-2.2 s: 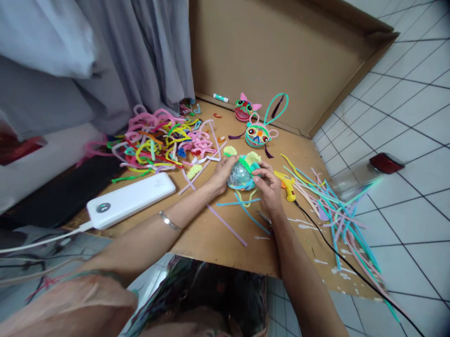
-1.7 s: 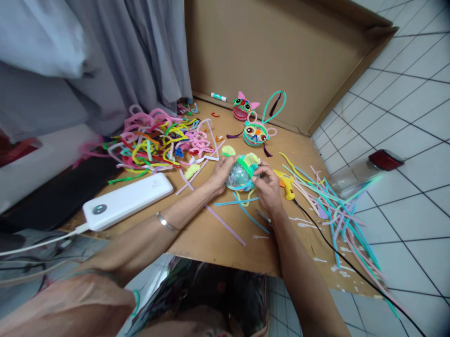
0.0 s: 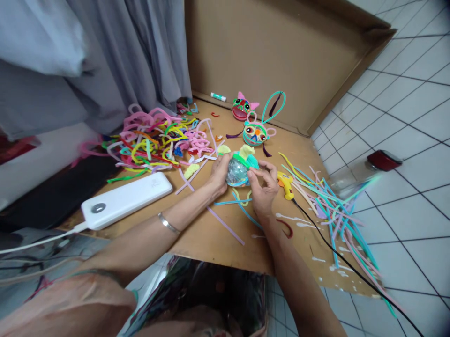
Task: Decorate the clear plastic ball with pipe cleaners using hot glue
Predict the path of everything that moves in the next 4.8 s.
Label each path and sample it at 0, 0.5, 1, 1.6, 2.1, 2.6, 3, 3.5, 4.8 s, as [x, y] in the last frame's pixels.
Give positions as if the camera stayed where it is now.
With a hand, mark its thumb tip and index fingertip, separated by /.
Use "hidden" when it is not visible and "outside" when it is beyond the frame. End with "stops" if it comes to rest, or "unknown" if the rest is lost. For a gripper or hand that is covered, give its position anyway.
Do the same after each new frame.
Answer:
right hand: [250, 172]/[249, 171] [251, 173]/[256, 173] [253, 175]/[261, 168] [252, 177]/[261, 170] [252, 178]/[261, 174] [250, 173]/[248, 171] [248, 174]/[242, 166] [248, 174]/[250, 173] [255, 178]/[268, 166]

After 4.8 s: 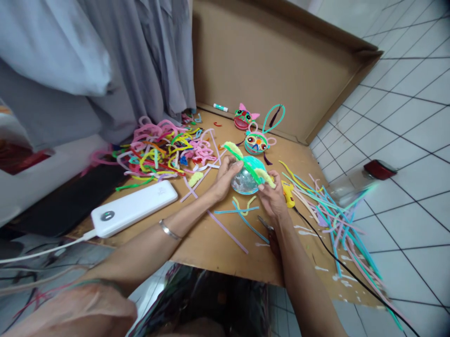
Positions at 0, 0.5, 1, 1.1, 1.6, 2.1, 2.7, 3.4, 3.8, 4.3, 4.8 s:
left hand: [241, 163]/[237, 166] [241, 164]/[236, 164] [241, 163]/[240, 167] [244, 163]/[239, 166] [241, 164]/[236, 172] [242, 162]/[236, 168] [241, 163]/[232, 163] [245, 160]/[244, 167] stops

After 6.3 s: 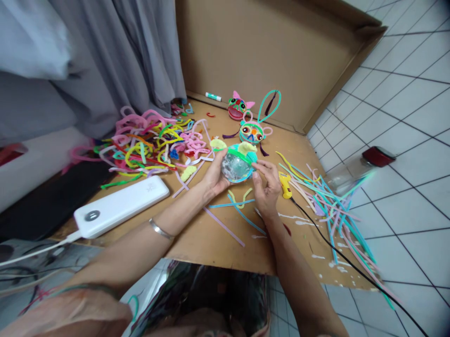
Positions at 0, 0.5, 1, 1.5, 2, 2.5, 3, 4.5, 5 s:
clear plastic ball decorated with pipe cleaners: [238, 165] [238, 164] [240, 162] [239, 161] [245, 164] [248, 167] [250, 173] [241, 165] [244, 172]
long lilac pipe cleaner: [224, 227] [224, 227] [224, 227] [224, 227] [224, 227] [224, 227] [224, 227] [215, 237] [203, 241]
left hand: [230, 148]/[239, 150] [230, 147]/[241, 151] [234, 151]/[231, 152] [249, 172]/[240, 148] [251, 177]/[247, 149] [250, 180]/[250, 152] [251, 186]/[253, 160] [244, 178]/[239, 150] [243, 187]/[246, 158]
right hand: [256, 173]/[250, 166] [256, 173]/[251, 169] [261, 171]/[258, 168] [258, 171]/[270, 155] [249, 176]/[259, 158] [249, 178]/[257, 157] [251, 180]/[255, 160] [266, 166]/[269, 165] [259, 174]/[260, 177]

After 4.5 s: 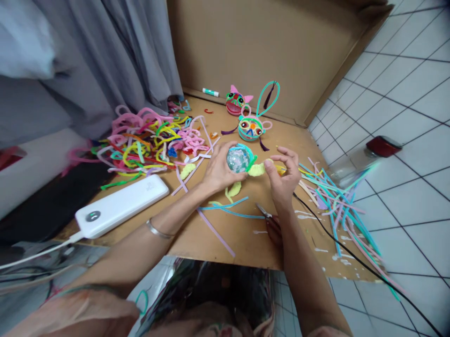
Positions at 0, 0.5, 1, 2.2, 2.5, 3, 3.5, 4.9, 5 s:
clear plastic ball decorated with pipe cleaners: [240, 160] [244, 167] [245, 169] [243, 175] [243, 176] [242, 174] [241, 174] stops
long lilac pipe cleaner: [216, 233] [204, 238] [201, 240] [187, 252] [187, 252] stops
left hand: [243, 174]/[238, 145] [243, 182]/[245, 153] [243, 184]/[247, 156] [242, 191]/[249, 162] [242, 191]/[250, 162] [241, 191]/[248, 161] [241, 189]/[247, 161] [245, 181]/[245, 163] [245, 181]/[245, 163]
right hand: [265, 160]/[269, 160] [259, 168]/[260, 172] [260, 167]/[263, 177] [254, 173]/[257, 179] [253, 172]/[255, 178] [251, 172]/[254, 175] [250, 170]/[253, 174] [253, 167]/[249, 172] [252, 168]/[250, 169]

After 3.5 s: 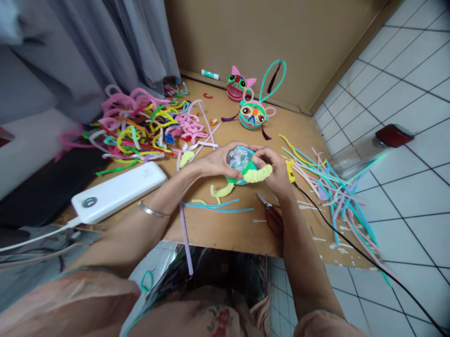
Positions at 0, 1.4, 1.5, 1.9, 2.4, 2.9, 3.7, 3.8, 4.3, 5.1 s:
left hand: [242, 178]/[249, 149] [246, 170]/[246, 151] [246, 170]/[246, 151] [246, 170]/[247, 150] [245, 170]/[245, 150] [245, 171]/[246, 151] [245, 172]/[247, 151] [245, 171]/[247, 152] [246, 170]/[248, 152] [251, 172]/[247, 154]
right hand: [251, 158]/[254, 163] [254, 155]/[250, 160] [253, 156]/[251, 158] [250, 157]/[250, 158] [252, 163]/[245, 163] [252, 163]/[245, 164] [253, 154]/[254, 165] [254, 153]/[255, 164] [246, 158]/[255, 157] [259, 153]/[260, 155]

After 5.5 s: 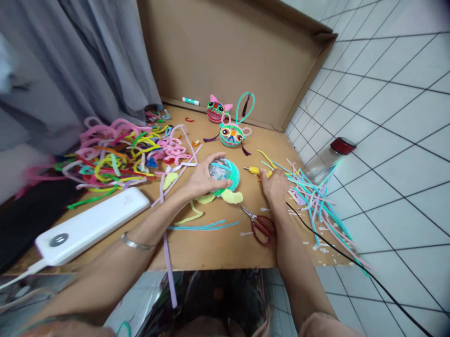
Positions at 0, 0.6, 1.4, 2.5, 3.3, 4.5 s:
yellow hot glue gun: [264, 173] [270, 158] [257, 163] [259, 164] [261, 162] [265, 178]
right hand: [265, 168]/[272, 174] [265, 166]/[274, 164] [257, 172]/[265, 167] [263, 172]/[265, 167] [261, 171]/[268, 166] [233, 182]/[238, 161]

